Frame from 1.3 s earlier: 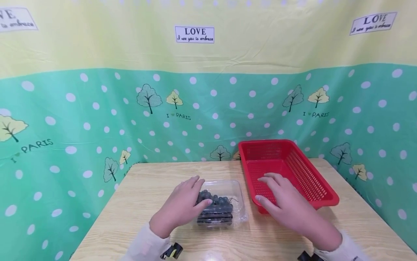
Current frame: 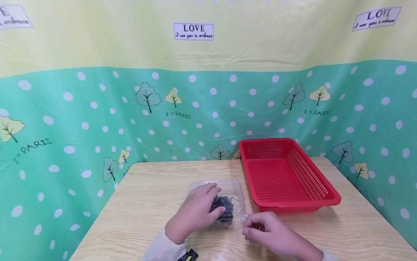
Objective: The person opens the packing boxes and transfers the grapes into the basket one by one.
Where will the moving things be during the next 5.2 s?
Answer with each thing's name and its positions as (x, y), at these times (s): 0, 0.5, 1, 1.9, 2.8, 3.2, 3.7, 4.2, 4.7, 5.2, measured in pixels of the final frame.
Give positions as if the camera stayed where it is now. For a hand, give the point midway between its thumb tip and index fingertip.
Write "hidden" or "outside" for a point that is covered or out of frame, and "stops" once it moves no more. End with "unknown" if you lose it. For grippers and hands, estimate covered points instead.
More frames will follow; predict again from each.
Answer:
left hand: (221, 201) (226, 205) (230, 211) (230, 212) (230, 213) (230, 214) (230, 211) (227, 211) (219, 213) (214, 215)

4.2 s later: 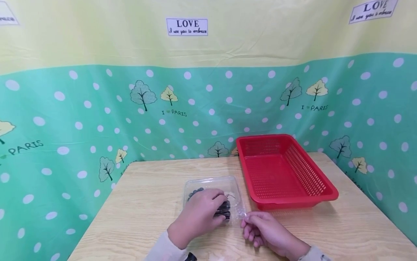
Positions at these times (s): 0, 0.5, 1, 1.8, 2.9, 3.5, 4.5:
left hand: (224, 210) (216, 211) (211, 213) (200, 213) (196, 212) (195, 210) (194, 201)
right hand: (242, 227) (242, 228) (242, 228) (241, 228) (242, 228) (241, 228) (240, 236)

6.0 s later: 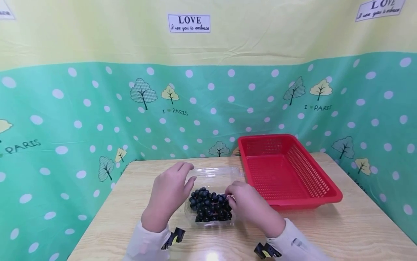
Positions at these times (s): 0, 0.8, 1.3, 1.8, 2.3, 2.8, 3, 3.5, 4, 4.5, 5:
large bunch of dark grapes: (209, 200) (209, 201) (209, 201) (209, 201) (210, 201) (210, 201) (211, 201) (212, 200) (215, 200) (218, 199) (222, 199)
left hand: (191, 174) (186, 176) (187, 178) stops
right hand: (226, 198) (229, 206) (232, 208) (231, 203) (226, 200) (225, 199) (225, 198) (226, 196) (227, 192) (227, 191) (228, 188)

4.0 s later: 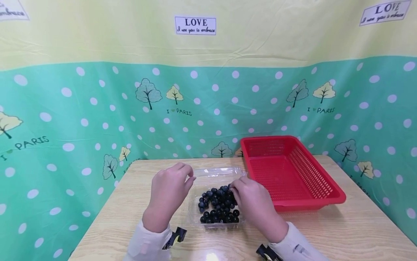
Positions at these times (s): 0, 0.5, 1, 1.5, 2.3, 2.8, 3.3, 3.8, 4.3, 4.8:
large bunch of dark grapes: (218, 199) (221, 199) (225, 198) (230, 196) (237, 191) (245, 187) (253, 182) (261, 178) (272, 172) (281, 169)
right hand: (229, 191) (230, 190) (231, 187) (235, 183) (244, 177) (255, 172) (266, 167) (275, 162) (291, 155) (300, 152)

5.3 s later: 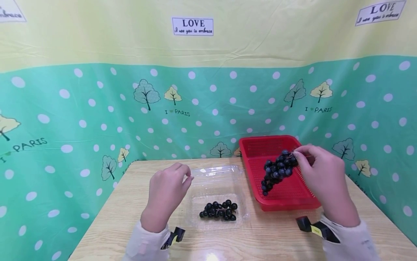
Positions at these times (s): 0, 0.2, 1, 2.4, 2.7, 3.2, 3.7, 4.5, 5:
large bunch of dark grapes: (279, 170) (277, 171) (276, 174) (284, 186) stops
right hand: (295, 154) (293, 155) (289, 159) (295, 172) (297, 177) (299, 180) (298, 180) (295, 174) (285, 176)

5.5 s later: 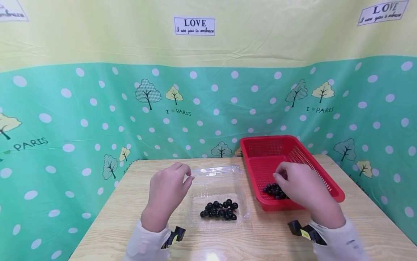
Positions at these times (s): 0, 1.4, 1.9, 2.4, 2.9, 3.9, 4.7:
right hand: (274, 181) (250, 193) (245, 197) (241, 202) (236, 208) (236, 214) (239, 214)

